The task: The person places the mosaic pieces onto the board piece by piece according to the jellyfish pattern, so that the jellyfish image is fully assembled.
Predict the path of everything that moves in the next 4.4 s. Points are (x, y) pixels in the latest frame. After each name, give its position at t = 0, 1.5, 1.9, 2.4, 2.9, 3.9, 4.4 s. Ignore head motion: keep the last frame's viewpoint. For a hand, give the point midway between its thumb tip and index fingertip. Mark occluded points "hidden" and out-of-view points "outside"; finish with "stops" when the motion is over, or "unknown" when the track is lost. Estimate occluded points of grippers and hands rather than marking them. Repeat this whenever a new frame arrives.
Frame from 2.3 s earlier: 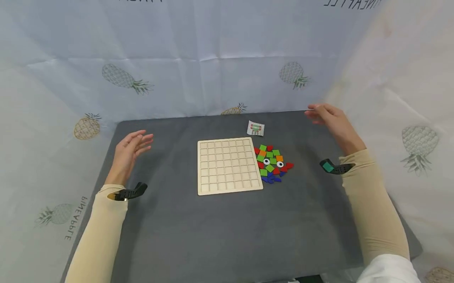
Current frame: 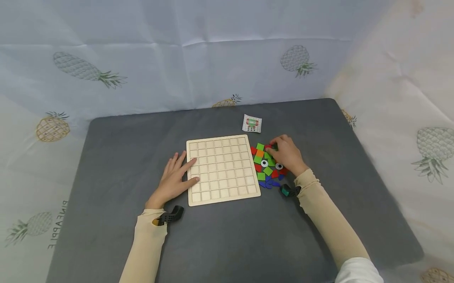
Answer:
red quarter-circle tile: (268, 146) (243, 132) (237, 144) (235, 148) stops
right hand: (269, 147) (245, 129) (237, 141) (234, 146) (234, 147) (261, 139) (261, 146)

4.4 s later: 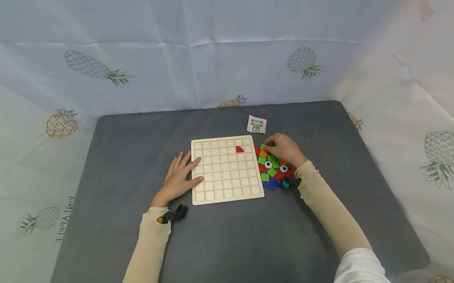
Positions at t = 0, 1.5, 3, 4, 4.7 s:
green square tile: (264, 147) (232, 146) (231, 150) stops
right hand: (265, 147) (231, 143) (243, 140) (277, 151) (278, 155)

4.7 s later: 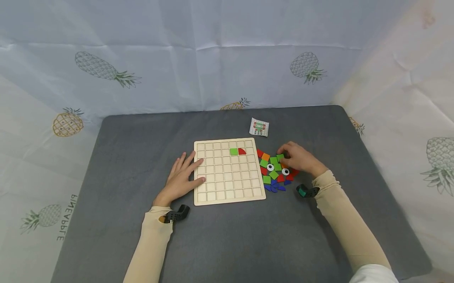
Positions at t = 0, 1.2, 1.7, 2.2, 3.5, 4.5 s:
green square tile: (280, 158) (246, 137) (230, 139) (227, 149) stops
right hand: (280, 158) (247, 134) (229, 137) (225, 146) (227, 144) (263, 145)

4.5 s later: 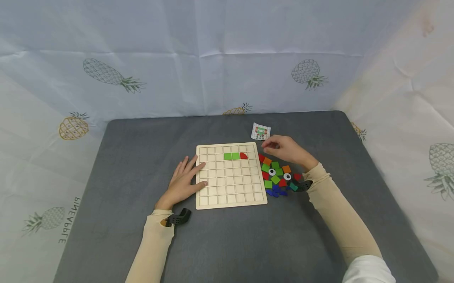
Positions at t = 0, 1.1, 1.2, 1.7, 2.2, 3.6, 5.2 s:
green square tile: (275, 165) (275, 165) (275, 165) (276, 165) (274, 156) (228, 139) (219, 157)
right hand: (264, 149) (275, 163) (275, 164) (277, 166) (277, 157) (227, 138) (217, 155)

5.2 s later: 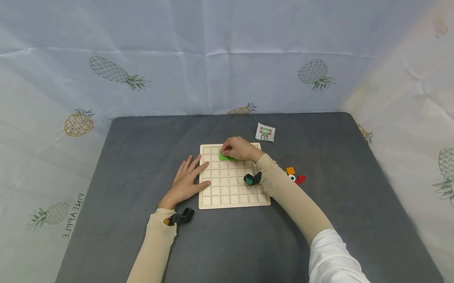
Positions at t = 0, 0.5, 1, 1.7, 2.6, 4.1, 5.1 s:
red quarter-circle tile: (266, 159) (266, 159) (266, 159) (266, 159) (266, 158) (245, 148) (219, 153)
right hand: (221, 155) (221, 154) (231, 149) (262, 148) (264, 159) (243, 151) (217, 155)

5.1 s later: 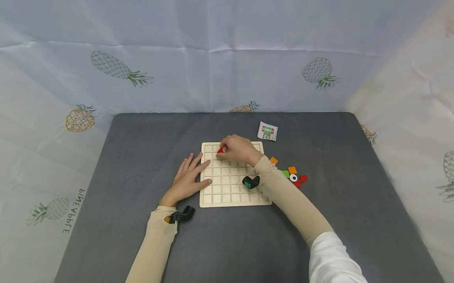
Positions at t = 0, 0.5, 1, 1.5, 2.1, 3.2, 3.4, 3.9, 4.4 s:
right hand: (219, 153) (215, 155) (214, 156) (216, 157) (234, 149) (271, 154) (272, 157) (272, 162) (271, 161)

